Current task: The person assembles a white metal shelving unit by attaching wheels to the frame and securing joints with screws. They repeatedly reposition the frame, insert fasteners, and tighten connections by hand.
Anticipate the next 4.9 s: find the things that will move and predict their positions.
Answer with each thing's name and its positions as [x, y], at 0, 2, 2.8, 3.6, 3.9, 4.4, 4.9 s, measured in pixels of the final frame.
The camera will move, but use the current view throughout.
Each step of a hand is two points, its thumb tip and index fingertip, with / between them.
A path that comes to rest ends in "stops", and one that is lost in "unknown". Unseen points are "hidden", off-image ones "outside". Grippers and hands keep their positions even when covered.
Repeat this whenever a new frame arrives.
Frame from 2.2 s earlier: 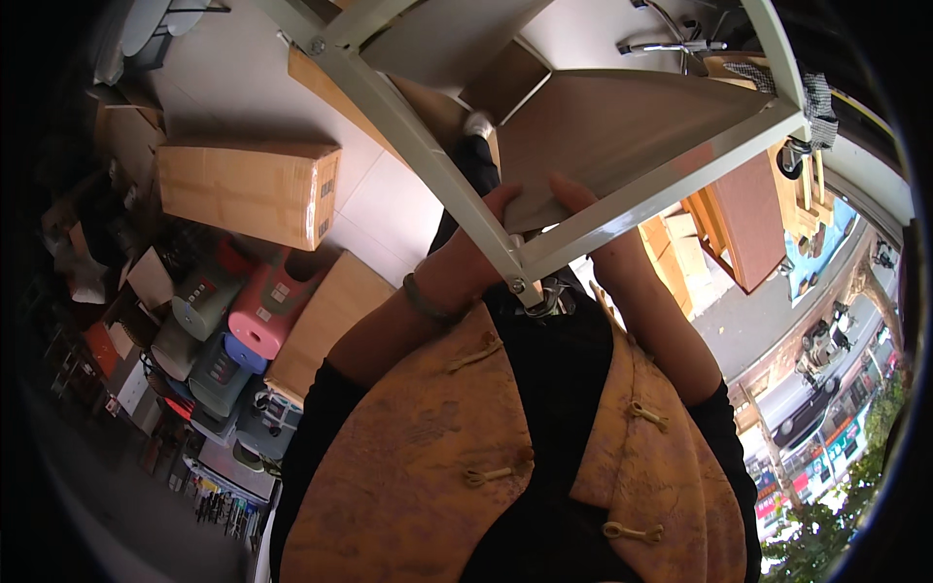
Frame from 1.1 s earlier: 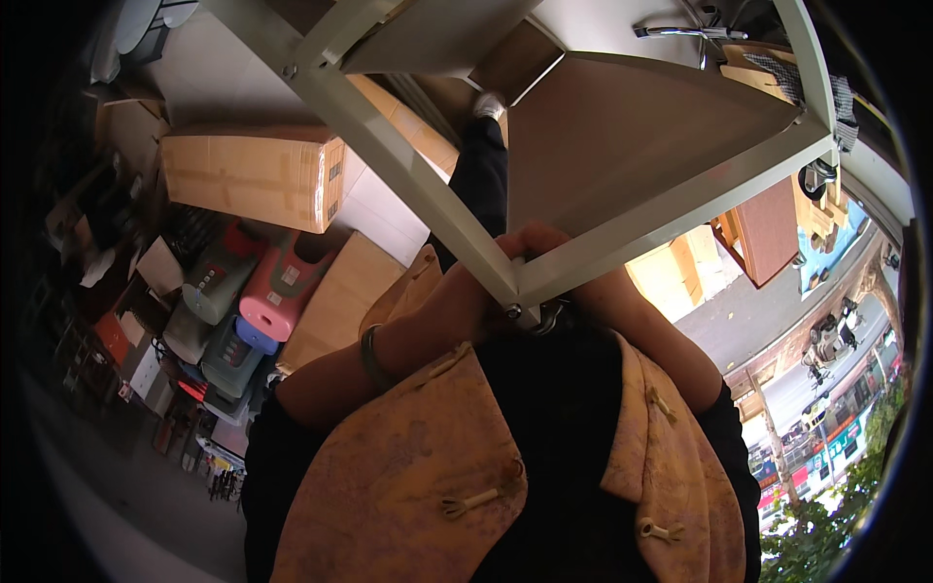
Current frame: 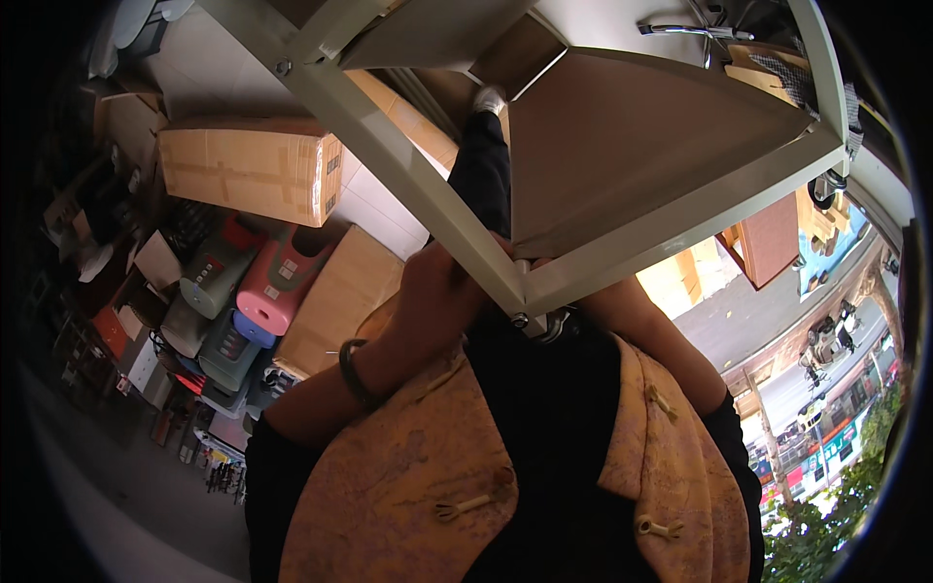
white metal shelving unit with fabric shelves: [571, 124] [545, 76] [542, 63] [566, 74] [566, 80] [501, 78] [497, 29]
left hand: [498, 265]/[498, 256] [551, 244]/[564, 218] [559, 215]/[550, 192] [585, 167]/[600, 167] [585, 166]/[596, 166] [555, 190]/[572, 212] [527, 173]/[540, 173]
right hand: [536, 271]/[532, 255] [616, 236]/[601, 234] [603, 230]/[585, 220] [597, 260]/[593, 237] [612, 248]/[604, 229] [647, 265]/[650, 236] [676, 290]/[672, 271]

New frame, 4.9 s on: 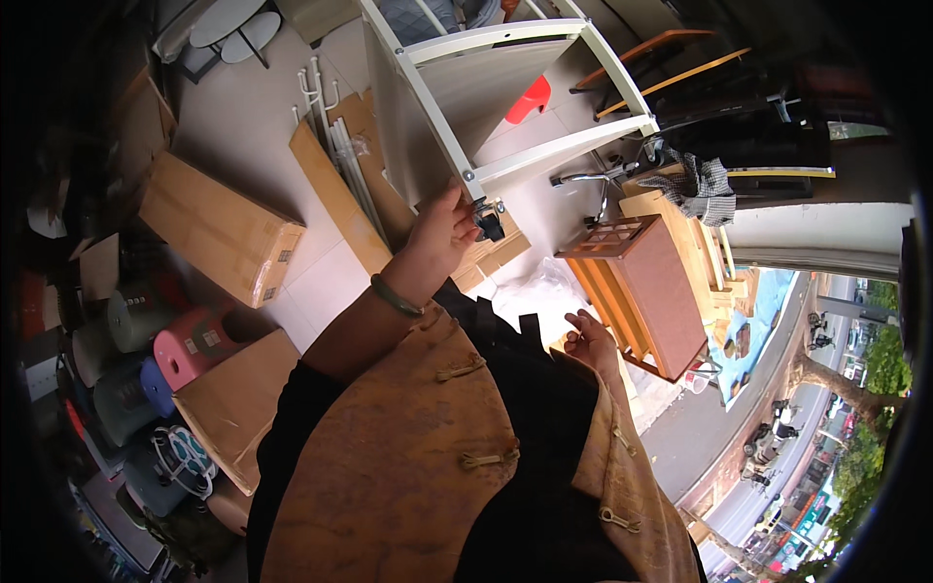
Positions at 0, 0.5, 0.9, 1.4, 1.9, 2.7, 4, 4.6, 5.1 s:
white metal shelving unit with fabric shelves: [459, 95] [458, 101] [451, 92] [483, 96] [484, 86] [480, 113] [474, 141] [496, 142] [473, 119]
small metal hex key: hidden [556, 214] [583, 206] [513, 169] [541, 153] [520, 182] hidden hidden hidden
left hand: [459, 186]/[466, 192] [478, 189]/[472, 182] [482, 189]/[479, 180] [503, 196]/[500, 178] [494, 198]/[495, 184] [485, 179]/[494, 173] [468, 209]/[474, 216] [482, 221]/[490, 248] [469, 218]/[475, 231]
right hand: [581, 314]/[576, 308] [569, 221]/[562, 212] [585, 214]/[579, 204] [524, 172]/[520, 160] [547, 157]/[543, 150] [525, 187]/[527, 193] [520, 198]/[515, 202] [510, 207]/[500, 205] [550, 231]/[542, 225]

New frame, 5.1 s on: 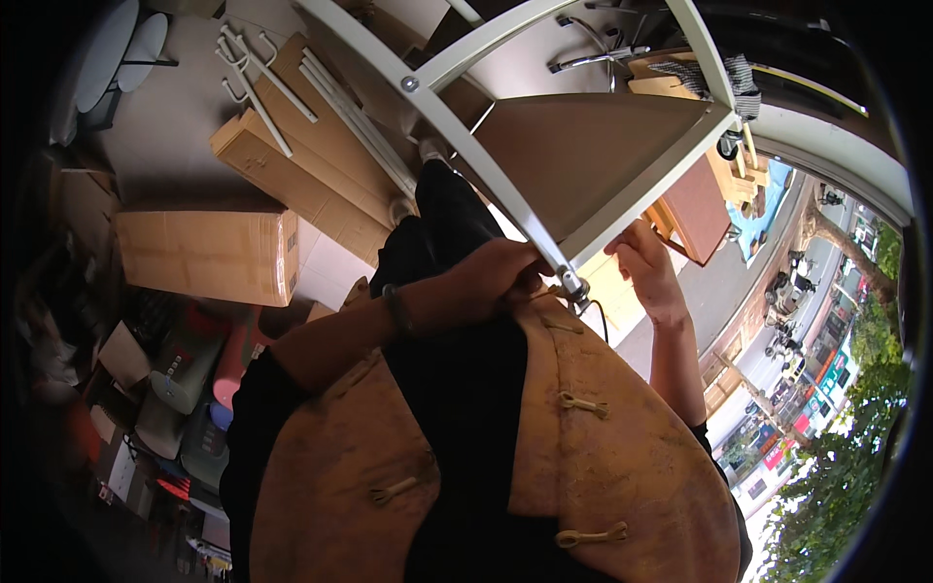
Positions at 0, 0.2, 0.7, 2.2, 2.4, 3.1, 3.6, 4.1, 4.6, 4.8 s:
white metal shelving unit with fabric shelves: [518, 124] [517, 147] [493, 102] [501, 90] [501, 90] [502, 82] [476, 58] [470, 54] stops
small metal hex key: hidden [631, 255] [585, 263] [590, 253] [588, 251] [600, 262] [579, 273] [613, 216] [616, 224] [617, 241]
left hand: [546, 272]/[550, 275] [506, 234]/[505, 223] [548, 235]/[560, 215] [557, 241]/[578, 213] [557, 242]/[576, 212] [544, 212]/[571, 177] [512, 169]/[537, 139] [514, 171]/[534, 143] [508, 171]/[530, 144] [505, 167]/[528, 142]
right hand: [619, 242]/[608, 230] [638, 266]/[634, 250] [596, 264]/[597, 264] [605, 260]/[601, 262] [603, 257]/[604, 267] [600, 278]/[611, 263] [580, 304]/[575, 278] [609, 166]/[614, 161] [639, 223]/[637, 200] [643, 248]/[636, 230]

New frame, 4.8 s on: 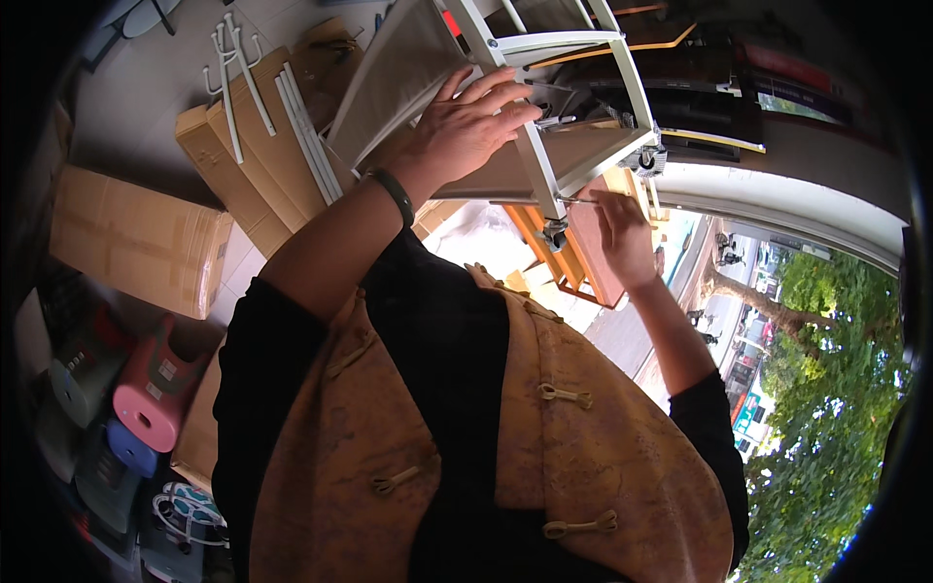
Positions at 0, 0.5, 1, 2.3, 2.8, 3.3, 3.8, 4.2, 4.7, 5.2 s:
small metal hex key: [580, 201] [573, 209] [574, 197] [573, 216] [576, 213] [579, 211] [564, 201] [553, 227] hidden hidden
right hand: [600, 206]/[595, 189] [586, 248]/[570, 220] [582, 146]/[579, 159] [582, 250]/[582, 240] [559, 152]/[559, 149] [597, 224]/[595, 226] [593, 247]/[571, 210] [547, 257]/[564, 213] [524, 152]/[555, 190] [565, 209]/[546, 184]

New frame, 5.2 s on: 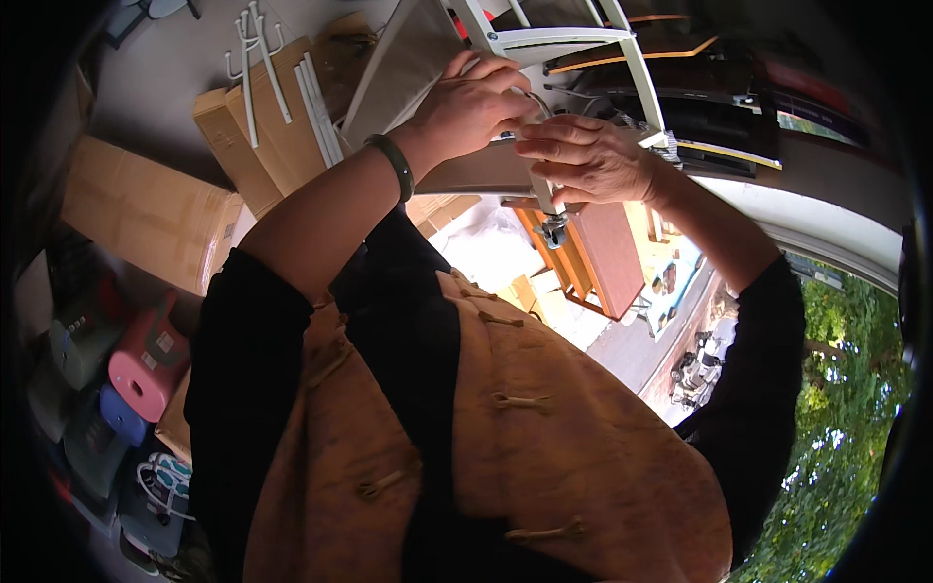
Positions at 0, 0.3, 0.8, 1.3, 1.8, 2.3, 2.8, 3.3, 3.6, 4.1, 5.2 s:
white metal shelving unit with fabric shelves: [493, 41] [497, 47] [519, 119] [546, 61] [566, 42] [556, 39] [553, 42] [552, 43] [551, 43] [551, 44] [541, 48]
small metal hex key: hidden hidden [557, 200] hidden hidden hidden [663, 148] stops
left hand: [515, 119]/[527, 112] [515, 126]/[525, 115] [503, 127]/[522, 113] [498, 125]/[517, 107] [531, 206]/[536, 180] [532, 211]/[532, 184] [536, 190]/[528, 183] [539, 197]/[531, 182] [538, 198]/[529, 182] [539, 195]/[528, 184] [529, 201]/[527, 189]
right hand: [563, 201]/[542, 173] [573, 198]/[551, 170] [552, 206]/[574, 178] [542, 196]/[572, 195] [557, 210]/[558, 187] [682, 157]/[676, 158] [668, 148]/[668, 149] [673, 148]/[671, 142] [668, 148]/[669, 145] [669, 150]/[669, 153] [668, 148]/[671, 153]

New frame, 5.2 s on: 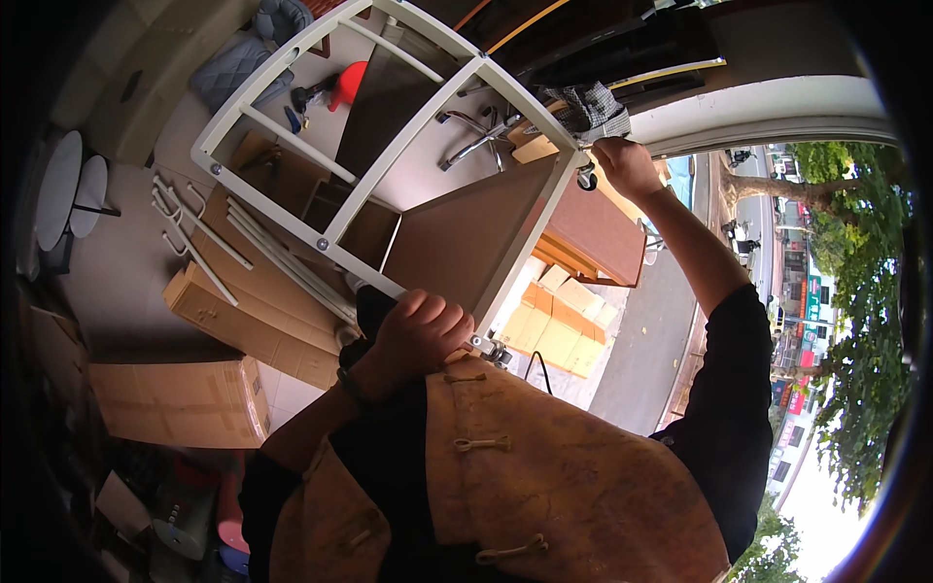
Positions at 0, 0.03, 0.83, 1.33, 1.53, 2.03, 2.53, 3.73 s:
left hand: [463, 332]/[456, 322] [463, 332]/[456, 322] [467, 328]/[454, 326] [468, 333]/[458, 322] [469, 333]/[459, 323] [464, 329]/[455, 324] [478, 341]/[455, 324] [538, 243]/[544, 190]
right hand: [593, 151]/[599, 153] [591, 150]/[599, 153] [585, 146]/[587, 166] [595, 178]/[593, 152] [568, 118]/[594, 140] [595, 149]/[583, 118] [595, 152]/[597, 143] [600, 152]/[596, 123]

